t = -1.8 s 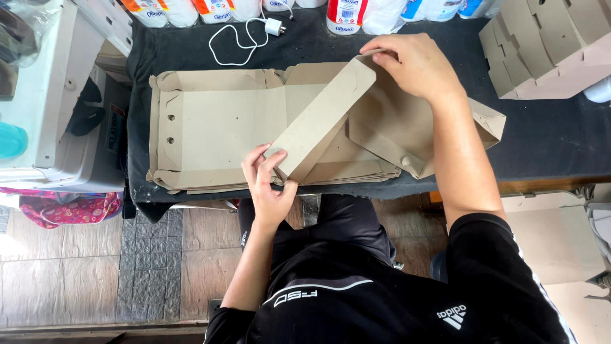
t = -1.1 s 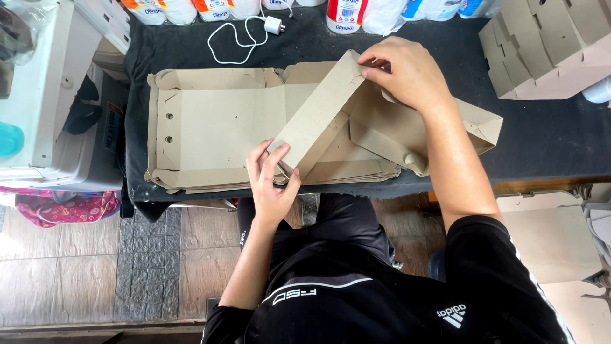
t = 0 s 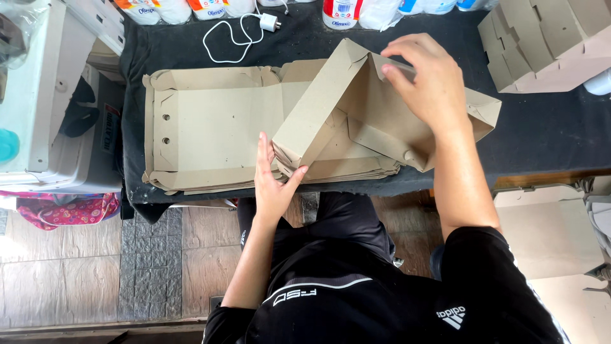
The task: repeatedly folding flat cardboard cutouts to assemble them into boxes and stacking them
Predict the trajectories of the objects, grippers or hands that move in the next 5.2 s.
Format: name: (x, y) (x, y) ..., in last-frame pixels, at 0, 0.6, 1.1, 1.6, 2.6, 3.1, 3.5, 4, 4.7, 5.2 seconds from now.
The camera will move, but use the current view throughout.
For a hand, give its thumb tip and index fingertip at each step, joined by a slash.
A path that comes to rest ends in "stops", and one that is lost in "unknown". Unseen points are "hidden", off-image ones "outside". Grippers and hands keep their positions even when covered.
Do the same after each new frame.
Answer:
brown cardboard box: (380, 107) (390, 114) (385, 106) (357, 96) (335, 89) (339, 87) (347, 87) (329, 84) (331, 98) (352, 107)
left hand: (304, 169)/(262, 136) (309, 182)/(282, 139) (325, 177)/(297, 140) (327, 153)/(305, 125) (315, 141)/(304, 128) (326, 151)/(306, 124) (326, 153)/(321, 125) (342, 162)/(305, 129) (294, 147)/(280, 141) (314, 151)/(301, 144)
right hand: (392, 68)/(384, 57) (508, 124)/(502, 111) (470, 134)/(467, 120) (395, 138)/(394, 118) (347, 164)/(355, 134) (344, 160)/(359, 126) (350, 159)/(370, 118) (337, 168)/(339, 131) (358, 173)/(363, 163) (369, 173)/(378, 166)

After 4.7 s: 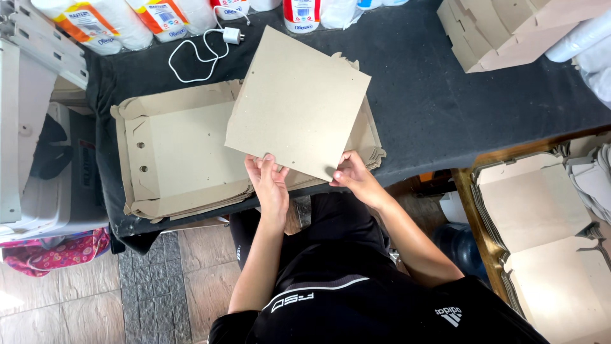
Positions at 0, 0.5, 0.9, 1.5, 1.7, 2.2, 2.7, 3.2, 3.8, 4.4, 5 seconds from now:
brown cardboard box: (298, 103) (320, 109) (323, 110) (350, 100) (376, 92) (445, 90) (469, 115) (499, 124) (521, 99) stops
left hand: (269, 157)/(256, 153) (290, 158)/(277, 152) (294, 159)/(282, 155) (310, 154)/(297, 145) (322, 154)/(309, 139) (342, 154)/(334, 140) (391, 162)/(389, 148) (455, 173)/(463, 149) (475, 182)/(484, 159) (469, 183)/(477, 163) (438, 195)/(449, 181)
right hand: (335, 173)/(340, 163) (346, 172)/(354, 163) (348, 172)/(357, 164) (370, 165)/(378, 158) (391, 159)/(397, 154) (441, 149)/(446, 151) (470, 158)/(476, 165) (487, 163)/(492, 173) (508, 133)/(524, 142) (521, 132)/(533, 143) (506, 138)/(532, 139)

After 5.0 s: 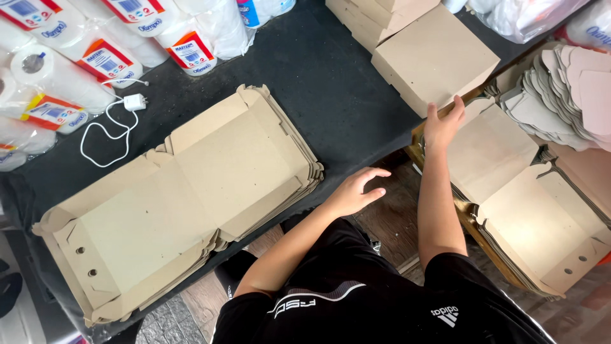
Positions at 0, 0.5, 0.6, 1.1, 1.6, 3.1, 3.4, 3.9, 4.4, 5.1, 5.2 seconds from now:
brown cardboard box: (186, 201) (186, 201) (186, 201) (188, 195) (185, 200) (187, 204) (194, 209) stops
left hand: (383, 191)/(389, 173) (300, 190)/(298, 177) (292, 199)/(289, 180) (272, 194)/(273, 188) (253, 190)/(255, 187) (270, 210)/(271, 205) (274, 222)/(276, 220) (276, 223)/(279, 222) (277, 221)/(279, 219) (280, 224)/(282, 220) (276, 227)/(277, 221)
right hand: (433, 104)/(456, 97) (359, 122)/(363, 113) (342, 128)/(343, 122) (305, 159)/(302, 153) (283, 163)/(283, 134) (271, 131)/(270, 117) (269, 110)/(266, 106) (272, 111)/(264, 111) (260, 113)/(257, 117) (255, 121)/(257, 121) (255, 118)/(259, 119)

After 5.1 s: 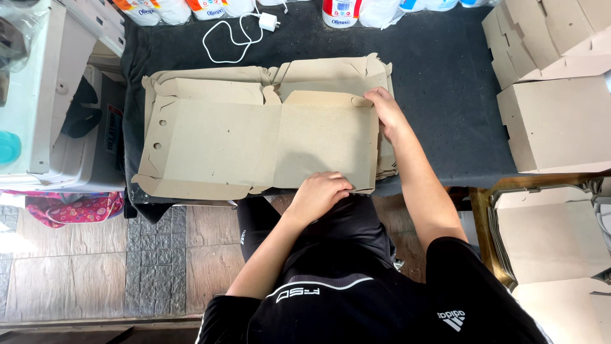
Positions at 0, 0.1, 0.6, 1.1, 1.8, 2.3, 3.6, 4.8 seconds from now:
brown cardboard box: (271, 143) (271, 143) (285, 138) (299, 122) (337, 137) (348, 124) (352, 112) (342, 105)
left hand: (348, 193)/(350, 191) (343, 194)/(345, 190) (304, 183)/(309, 182) (321, 158)/(325, 154) (366, 178)/(369, 168) (298, 190)/(297, 182) (312, 155)/(304, 158) (297, 145)/(286, 126)
right hand: (367, 94)/(367, 96) (369, 91)/(371, 94) (400, 81)/(393, 83) (357, 150)/(350, 144) (342, 178)/(338, 166) (369, 154)/(354, 149) (359, 144)/(374, 129) (358, 151)/(347, 155)

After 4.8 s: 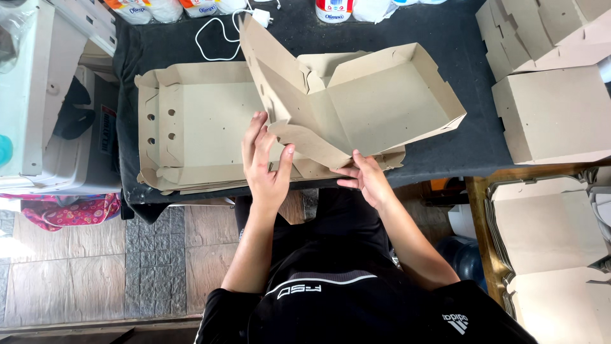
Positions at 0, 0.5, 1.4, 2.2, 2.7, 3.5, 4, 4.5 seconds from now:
brown cardboard box: (336, 103) (353, 100) (362, 102) (361, 106) (359, 118) (363, 114) stops
left hand: (291, 145)/(279, 127) (321, 148)/(326, 139) (343, 154)/(349, 137) (346, 172)/(346, 162) (352, 201)/(337, 193) (355, 189)/(344, 177) (351, 184)/(341, 173) (350, 184)/(340, 174)
right hand: (353, 149)/(343, 153) (356, 167)/(352, 173) (366, 154)/(368, 147) (376, 132)/(373, 119) (362, 49)/(363, 27) (357, 42)/(345, 17) (360, 50)/(353, 40) (357, 60)/(351, 38)

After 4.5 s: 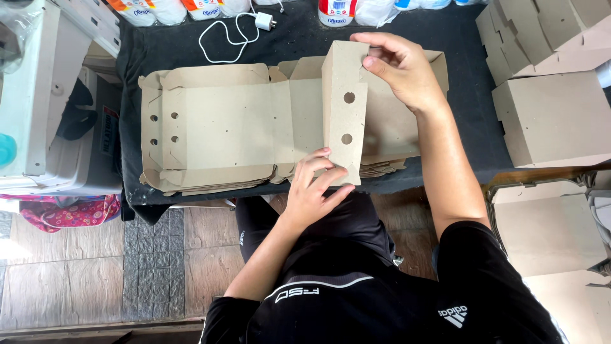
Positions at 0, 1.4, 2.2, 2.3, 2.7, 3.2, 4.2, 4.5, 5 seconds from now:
brown cardboard box: (366, 113) (384, 109) (382, 117) (381, 117) (380, 118) (380, 118) (384, 116) stops
left hand: (353, 184)/(344, 173) (295, 150)/(267, 130) (292, 158)/(288, 145) (287, 158)/(284, 145) (287, 159)/(282, 145) (290, 159)/(282, 144) (304, 162)/(277, 134) (309, 172)/(266, 137) (310, 193)/(276, 148)
right hand: (362, 60)/(355, 38) (305, 165)/(286, 155) (372, 70)/(355, 56) (373, 61)/(357, 56) (367, 63)/(354, 58) (373, 73)/(355, 65) (408, 58)/(405, 43) (487, 70)/(493, 53) (507, 120)/(498, 97)

